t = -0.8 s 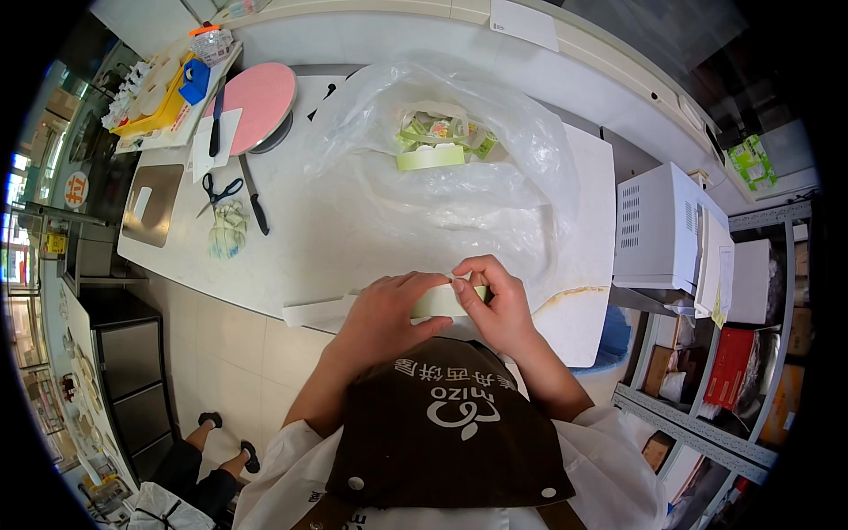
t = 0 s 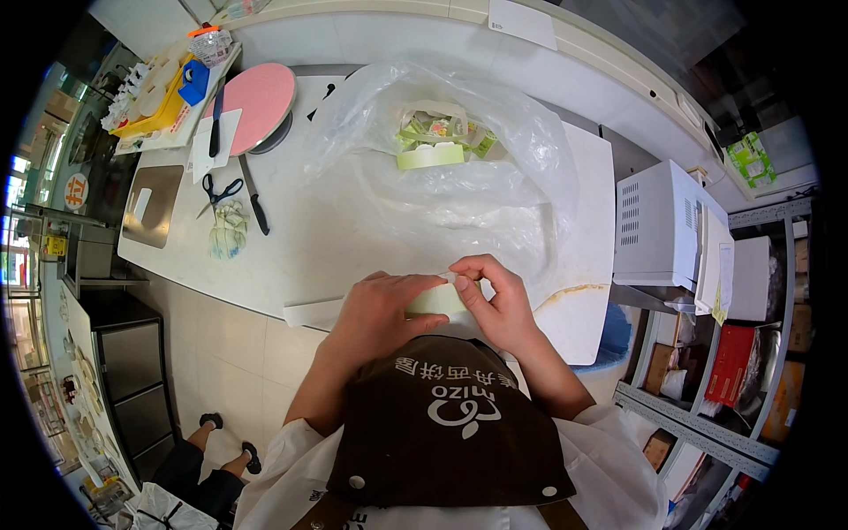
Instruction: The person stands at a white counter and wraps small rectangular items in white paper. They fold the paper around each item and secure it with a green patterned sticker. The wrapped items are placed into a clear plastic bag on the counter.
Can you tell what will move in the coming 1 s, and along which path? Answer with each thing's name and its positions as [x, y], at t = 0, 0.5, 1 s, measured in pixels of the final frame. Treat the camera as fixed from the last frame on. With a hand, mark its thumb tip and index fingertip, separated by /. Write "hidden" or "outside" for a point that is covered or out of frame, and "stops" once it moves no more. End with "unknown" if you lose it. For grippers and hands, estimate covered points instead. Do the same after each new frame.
green and white paper band: [435, 299] [447, 258] [442, 293]
left hand: [438, 320]/[441, 280] [408, 286]/[408, 255] [409, 304]/[421, 257]
right hand: [458, 283]/[455, 268] [479, 285]/[468, 251] [478, 311]/[460, 292]

